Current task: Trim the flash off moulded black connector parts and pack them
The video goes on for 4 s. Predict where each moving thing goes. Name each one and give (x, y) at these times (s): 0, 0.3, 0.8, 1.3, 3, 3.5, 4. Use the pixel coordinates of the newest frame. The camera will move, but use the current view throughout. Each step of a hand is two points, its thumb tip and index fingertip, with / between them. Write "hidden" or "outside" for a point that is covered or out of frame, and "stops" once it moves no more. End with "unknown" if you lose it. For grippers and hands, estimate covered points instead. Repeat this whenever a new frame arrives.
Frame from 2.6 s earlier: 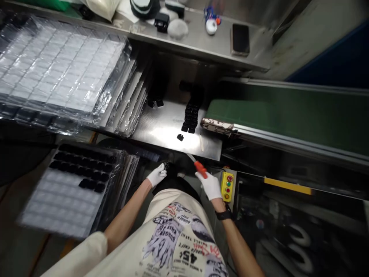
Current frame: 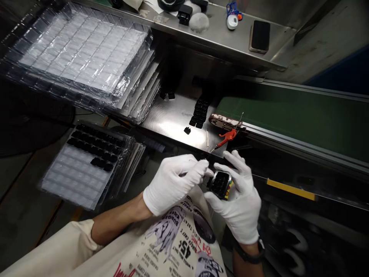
black moulded connector: (220, 184) (214, 184) (206, 179) (176, 132) hidden hidden hidden
left hand: (207, 161)/(214, 177) (204, 158)/(209, 176) (195, 152)/(202, 170) (166, 114)/(172, 128) unknown
right hand: (201, 189)/(215, 166) (198, 186)/(211, 168) (188, 185)/(202, 163) (161, 137)/(176, 123) unknown

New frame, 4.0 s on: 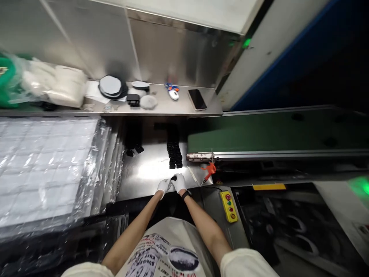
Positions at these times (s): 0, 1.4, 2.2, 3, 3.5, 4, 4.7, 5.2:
red air blow gun: (210, 170) (192, 228) (194, 231) (194, 234) (192, 232) (191, 238) (194, 237) (212, 194)
black moulded connector: (174, 178) hidden (166, 218) (166, 221) (161, 228) (164, 229) (159, 226) (153, 214)
left hand: (172, 176)/(172, 178) (164, 206)/(164, 207) (166, 217)/(165, 218) (166, 218)/(165, 219) (163, 226)/(166, 227) (164, 227)/(165, 227) (162, 225)/(164, 226) (155, 213)/(156, 218)
right hand: (170, 177)/(173, 176) (197, 232)/(197, 233) (199, 237)/(200, 233) (199, 237)/(200, 234) (197, 240)/(198, 235) (194, 243)/(198, 239) (198, 240)/(199, 237) (207, 199)/(207, 200)

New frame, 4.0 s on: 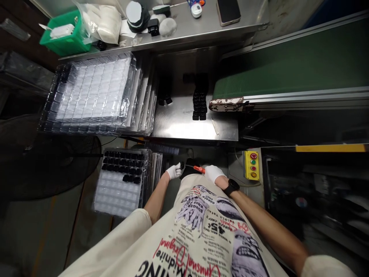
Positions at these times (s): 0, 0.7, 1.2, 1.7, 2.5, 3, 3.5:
red air blow gun: (199, 169) (200, 168) (227, 140) (234, 115) stops
black moulded connector: (182, 165) (179, 162) (173, 149) (185, 127) (170, 119) (165, 121) (168, 117)
left hand: (181, 162)/(183, 164) (180, 159)/(182, 162) (174, 147)/(174, 150) (184, 126)/(183, 130) (165, 111)/(166, 121) (160, 113)/(161, 121) (168, 114)/(166, 117)
right hand: (201, 175)/(206, 174) (204, 172)/(207, 173) (220, 142)/(222, 146) (224, 124)/(228, 124) (163, 125)/(166, 110) (157, 128)/(160, 113) (165, 123)/(162, 104)

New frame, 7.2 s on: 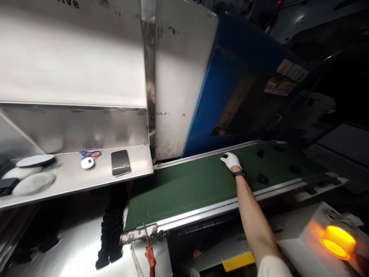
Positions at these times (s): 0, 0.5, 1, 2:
black moulded connector: (225, 156) outside outside outside
slim metal trimming knife: (136, 262) (136, 262) outside outside
right hand: (220, 158)/(222, 157) outside unknown

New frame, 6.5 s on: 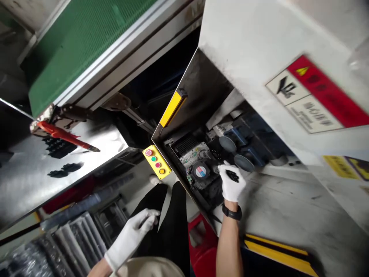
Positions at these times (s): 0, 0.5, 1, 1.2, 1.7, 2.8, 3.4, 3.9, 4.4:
black moulded connector: (232, 176) (232, 175) (238, 175) (203, 190) (185, 202) (173, 221) (163, 212) (168, 219) (168, 220)
left hand: (154, 216)/(157, 220) (185, 198)/(189, 196) (204, 191)/(206, 173) (212, 201)/(209, 171) (187, 216)/(189, 197) (173, 224)/(176, 213) (170, 224)/(168, 208) (173, 231)/(174, 215) (174, 231)/(172, 214)
right hand: (220, 167)/(221, 167) (222, 166)/(225, 166) (225, 164)/(230, 164) (211, 191)/(202, 178) (208, 144)/(218, 139) (206, 142)/(208, 148) (205, 143)/(210, 149) stops

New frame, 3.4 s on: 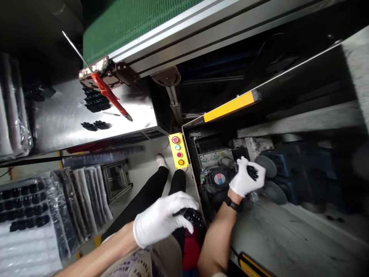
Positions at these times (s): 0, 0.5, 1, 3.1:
black moulded connector: (192, 216) (195, 224) (191, 223) (112, 175)
black moulded connector: (252, 172) (252, 173) (251, 173) (124, 150)
left hand: (197, 231)/(199, 215) (200, 241)/(202, 224) (195, 236)/(196, 218) (119, 179)/(122, 169)
right hand: (246, 158)/(247, 165) (247, 159)/(247, 165) (245, 161)/(249, 164) (107, 149)/(111, 140)

